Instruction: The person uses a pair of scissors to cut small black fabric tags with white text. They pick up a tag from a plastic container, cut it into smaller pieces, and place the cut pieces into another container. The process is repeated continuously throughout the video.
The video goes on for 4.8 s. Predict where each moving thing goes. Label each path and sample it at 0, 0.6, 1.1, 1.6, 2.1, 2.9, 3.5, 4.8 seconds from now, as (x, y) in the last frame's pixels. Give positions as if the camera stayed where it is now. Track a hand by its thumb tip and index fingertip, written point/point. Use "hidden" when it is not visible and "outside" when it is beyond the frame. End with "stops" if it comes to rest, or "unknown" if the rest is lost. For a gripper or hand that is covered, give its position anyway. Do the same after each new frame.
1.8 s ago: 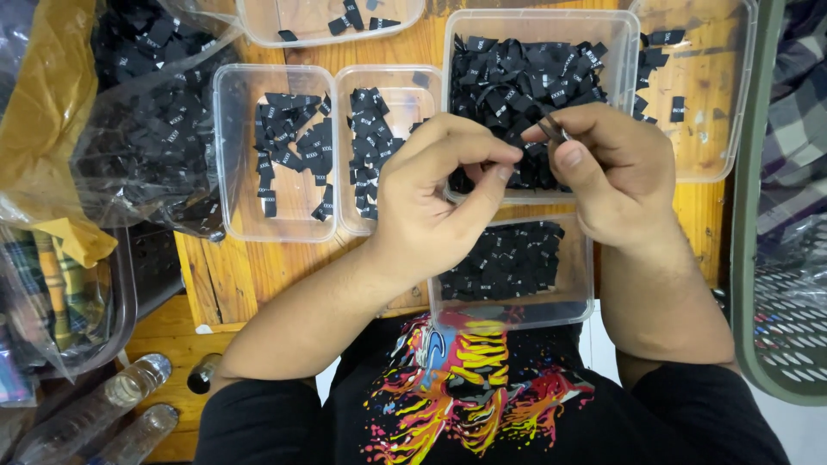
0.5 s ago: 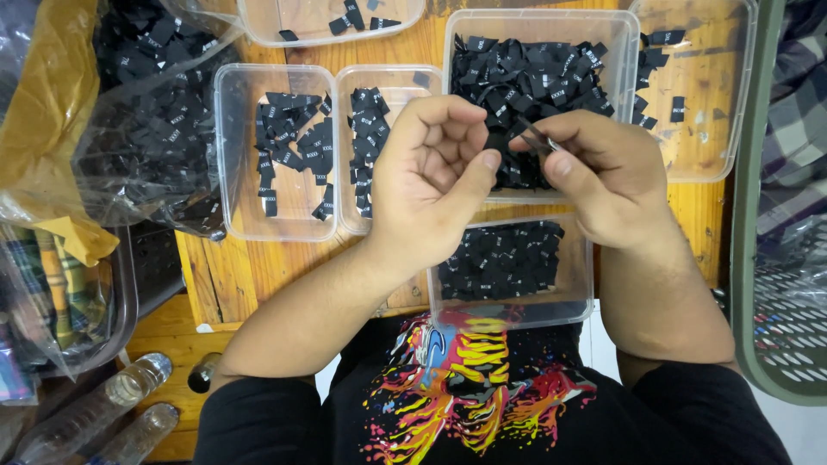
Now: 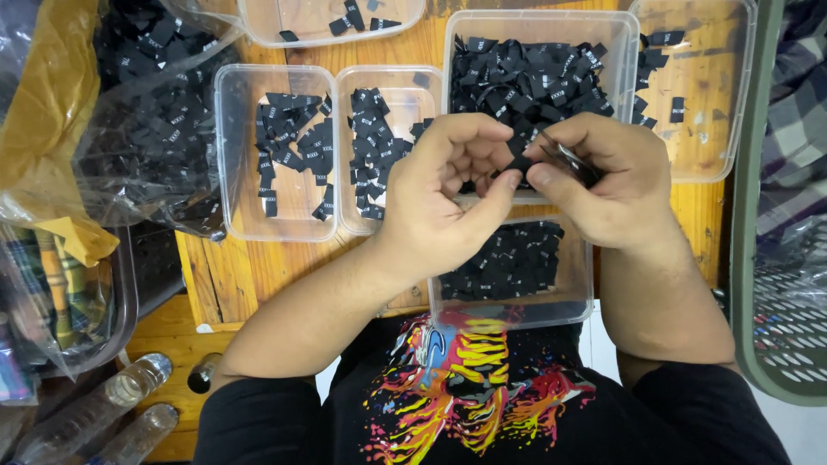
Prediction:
small black thread snips: (566, 158) (570, 158) (542, 150) (527, 161) (550, 151) (573, 159) (572, 154) (538, 166)
black fabric tag with white text: (519, 155) (526, 164) (494, 138) (496, 158) (502, 153) (522, 166) (520, 150) (501, 152)
left hand: (512, 177)/(503, 136) (521, 175)/(515, 175) (486, 150)/(494, 148) (482, 163)/(494, 169) (495, 163)/(496, 172) (516, 173)/(515, 173) (511, 163)/(509, 152) (496, 162)/(497, 151)
right hand: (536, 166)/(537, 154) (543, 160)/(548, 163) (557, 159)/(522, 152) (541, 175)/(521, 165) (565, 163)/(527, 153) (537, 162)/(542, 165) (562, 172)/(541, 141) (537, 180)/(514, 160)

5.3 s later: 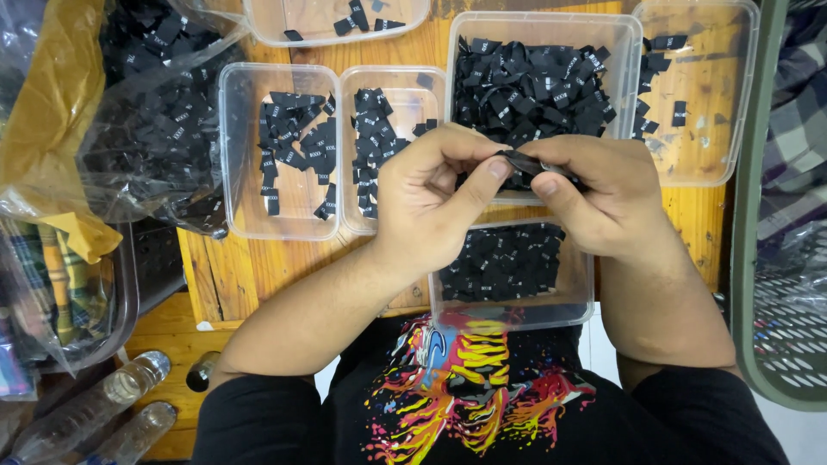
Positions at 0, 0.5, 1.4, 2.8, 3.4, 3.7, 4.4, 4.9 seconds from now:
left hand: (500, 165)/(498, 157) (500, 166)/(500, 158) (499, 166)/(499, 166) (500, 170)/(500, 170) (501, 166)/(497, 166) (499, 172)/(496, 175) stops
right hand: (543, 179)/(517, 158) (547, 173)/(523, 156) (537, 184)/(519, 166) (534, 185)/(517, 167) (543, 176)/(522, 156) (534, 183)/(516, 168) stops

